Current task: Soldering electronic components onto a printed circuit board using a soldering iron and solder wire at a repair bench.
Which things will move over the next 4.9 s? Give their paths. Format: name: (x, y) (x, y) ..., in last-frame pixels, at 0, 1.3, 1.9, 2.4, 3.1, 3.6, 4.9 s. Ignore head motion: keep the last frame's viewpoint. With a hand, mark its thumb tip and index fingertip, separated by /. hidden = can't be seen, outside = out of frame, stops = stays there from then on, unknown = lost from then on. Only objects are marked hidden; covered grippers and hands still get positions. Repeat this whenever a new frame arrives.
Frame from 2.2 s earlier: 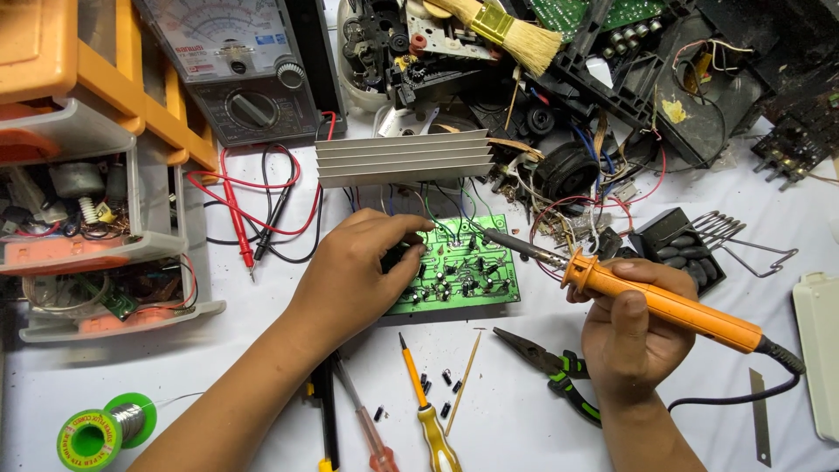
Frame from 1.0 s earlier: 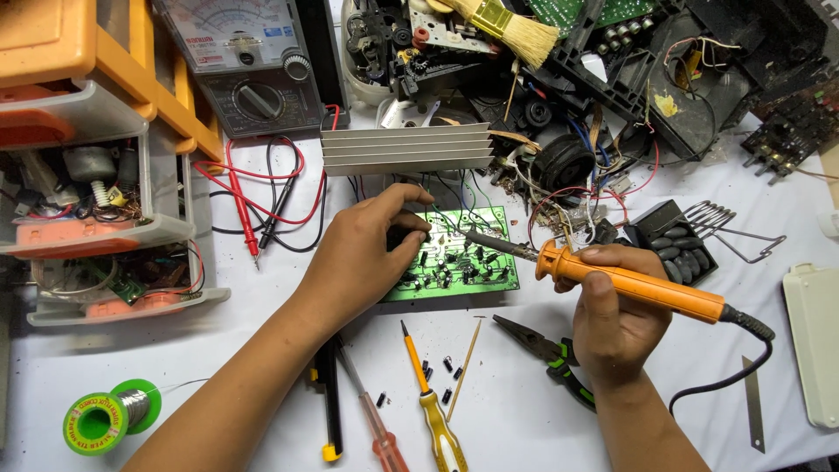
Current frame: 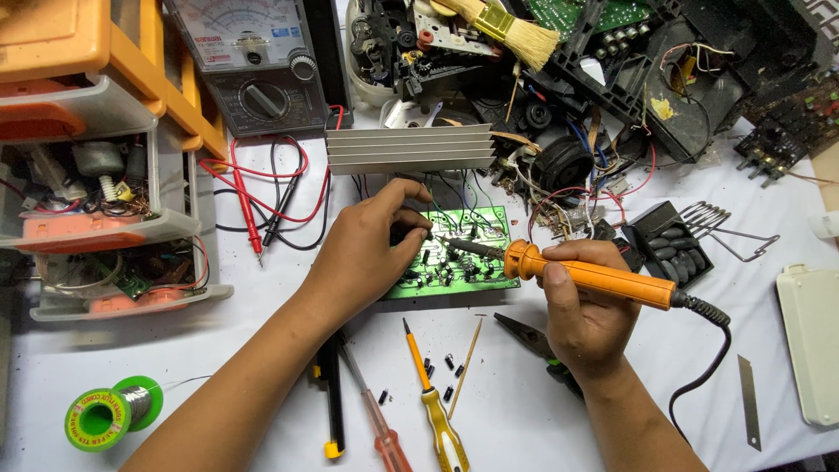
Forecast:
orange soldering iron: (566, 271) (555, 276) (551, 277) (551, 278) (551, 277) (563, 277) (553, 277)
right hand: (564, 262)/(556, 254) (546, 268)/(547, 261) (539, 272)/(539, 264) (539, 276)/(539, 266) (540, 274)/(539, 264) (551, 272)/(548, 265) (541, 274)/(540, 264)

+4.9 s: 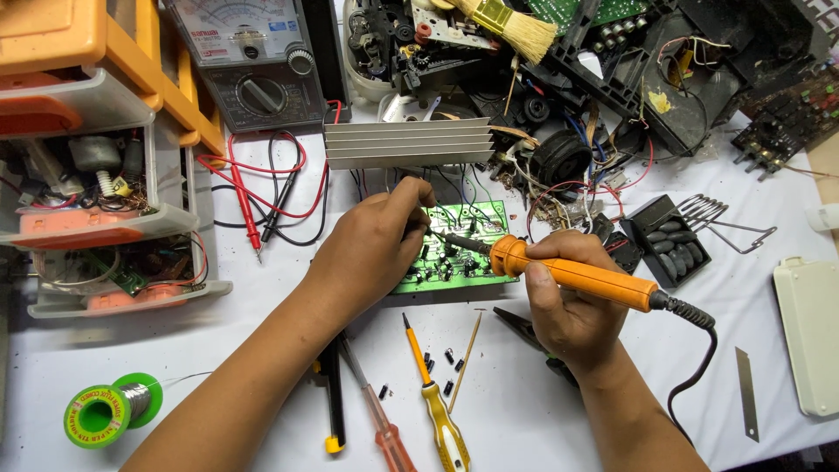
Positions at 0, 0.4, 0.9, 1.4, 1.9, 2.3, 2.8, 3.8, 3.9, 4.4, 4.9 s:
orange soldering iron: (552, 269) (552, 270) (551, 269) (553, 269) (551, 269) (580, 266) (653, 263) (656, 266) (656, 266) (656, 268) (654, 296)
left hand: (413, 231)/(429, 204) (413, 232)/(427, 206) (411, 233)/(426, 206) (411, 232)/(426, 207) (412, 233)/(427, 206) (412, 232)/(426, 206) (411, 232)/(420, 209) (418, 227)/(425, 201) (417, 227)/(426, 202) (418, 225)/(424, 201) (406, 204)/(403, 177)
right hand: (540, 266)/(539, 256) (539, 265)/(538, 256) (539, 265)/(539, 255) (540, 265)/(537, 256) (539, 267)/(538, 257) (571, 259)/(567, 255) (644, 253)/(643, 244) (646, 257)/(644, 246) (645, 257)/(644, 247) (645, 261)/(644, 251) (641, 290)/(643, 277)

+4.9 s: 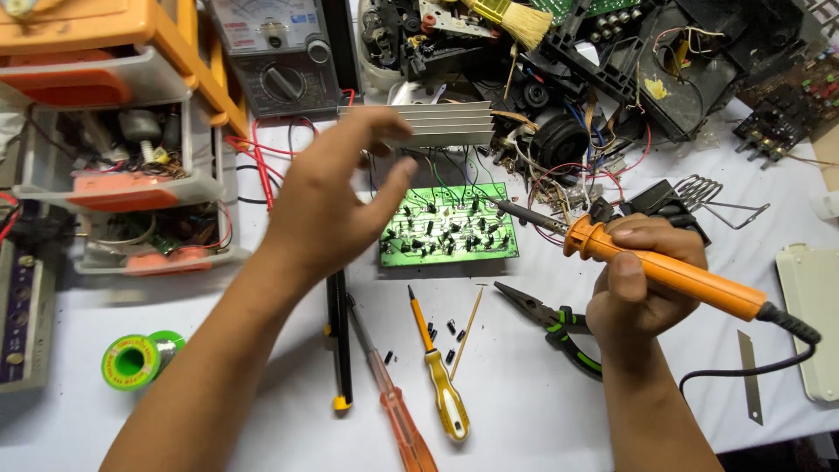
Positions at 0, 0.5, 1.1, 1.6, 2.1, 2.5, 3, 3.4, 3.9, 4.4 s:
orange soldering iron: (640, 260) (648, 268) (625, 279) (610, 272) (591, 255) (580, 253) (562, 247) (555, 246) (579, 236) (636, 176)
green spool of solder wire: (144, 359) (147, 360) (150, 362) (258, 319) (372, 201) (374, 210) (379, 213) (381, 214) (380, 215) (375, 219)
left hand: (408, 168)/(405, 142) (179, 303)/(175, 284) (179, 375)/(144, 315) (298, 331)/(256, 264) (393, 204)/(382, 184) (393, 214)/(383, 192) (398, 217)/(387, 196) (399, 217)/(389, 198) (397, 217)/(386, 198) (388, 222)/(380, 203)
right hand: (627, 253)/(630, 243) (644, 264)/(641, 253) (618, 275)/(613, 262) (602, 267)/(595, 256) (586, 247)/(580, 239) (575, 247)/(571, 238) (554, 239)/(552, 232) (549, 236)/(548, 228) (567, 211)/(568, 216) (624, 141)/(626, 175)

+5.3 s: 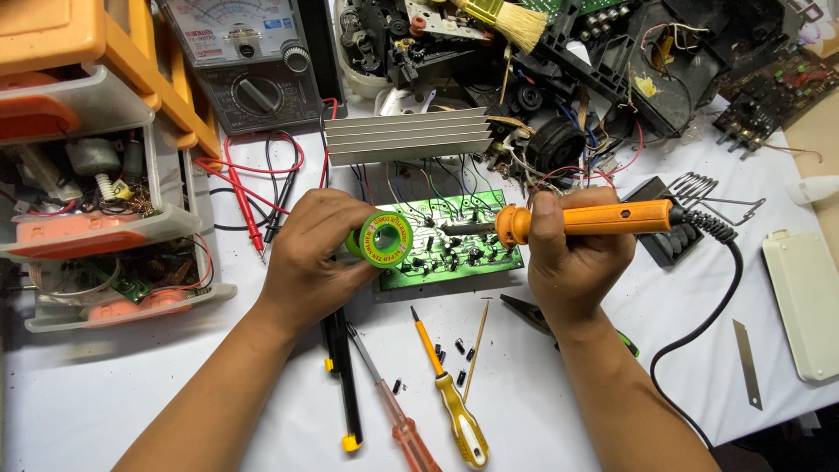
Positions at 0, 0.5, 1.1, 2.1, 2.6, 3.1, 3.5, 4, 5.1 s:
orange soldering iron: (564, 222) (560, 222) (560, 225) (557, 231) (557, 231) (556, 233) (553, 237) stops
right hand: (554, 191)/(553, 213) (550, 193)/(551, 211) (553, 195)/(552, 212) (546, 202)/(547, 218) (544, 201)/(547, 218) (543, 206)/(547, 219) (541, 213)/(544, 224) stops

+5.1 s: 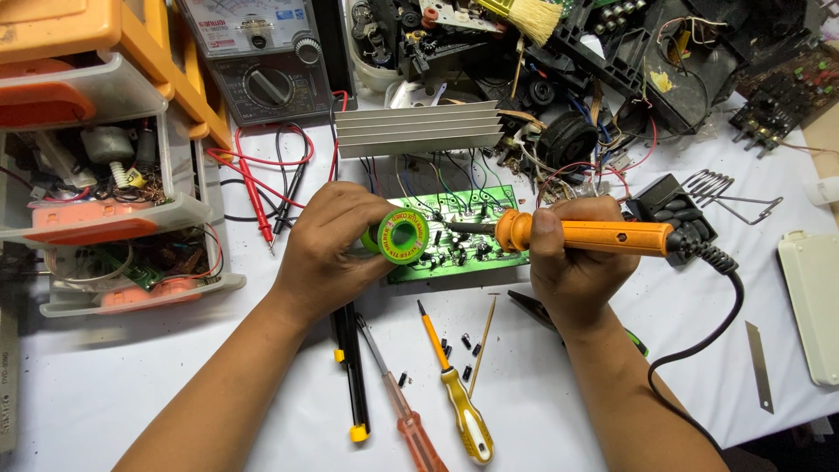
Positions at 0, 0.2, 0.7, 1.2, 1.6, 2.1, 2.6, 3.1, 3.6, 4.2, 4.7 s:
orange soldering iron: (564, 235) (563, 235) (561, 236) (566, 236) (590, 230) (626, 232) (622, 235) (611, 228) (595, 215) (591, 211) (586, 213)
green spool of solder wire: (396, 236) (395, 235) (395, 235) (395, 235) (393, 235) (376, 225) (377, 226) (398, 245) (408, 249) stops
left hand: (410, 235)/(401, 217) (408, 233)/(401, 215) (409, 233)/(402, 215) (408, 234)/(401, 216) (409, 237)/(399, 214) (398, 227)/(389, 203) (397, 264)/(385, 207) (391, 255)/(405, 208) (397, 252)/(417, 203) (403, 257)/(421, 205) (406, 260)/(425, 207)
right hand: (551, 213)/(556, 223) (549, 212)/(556, 221) (550, 215)/(556, 224) (557, 212)/(560, 225) (581, 206)/(583, 217) (616, 209)/(618, 213) (616, 209)/(611, 217) (610, 204)/(604, 210) (597, 190)/(583, 204) (594, 185)/(578, 205) (590, 186)/(575, 206)

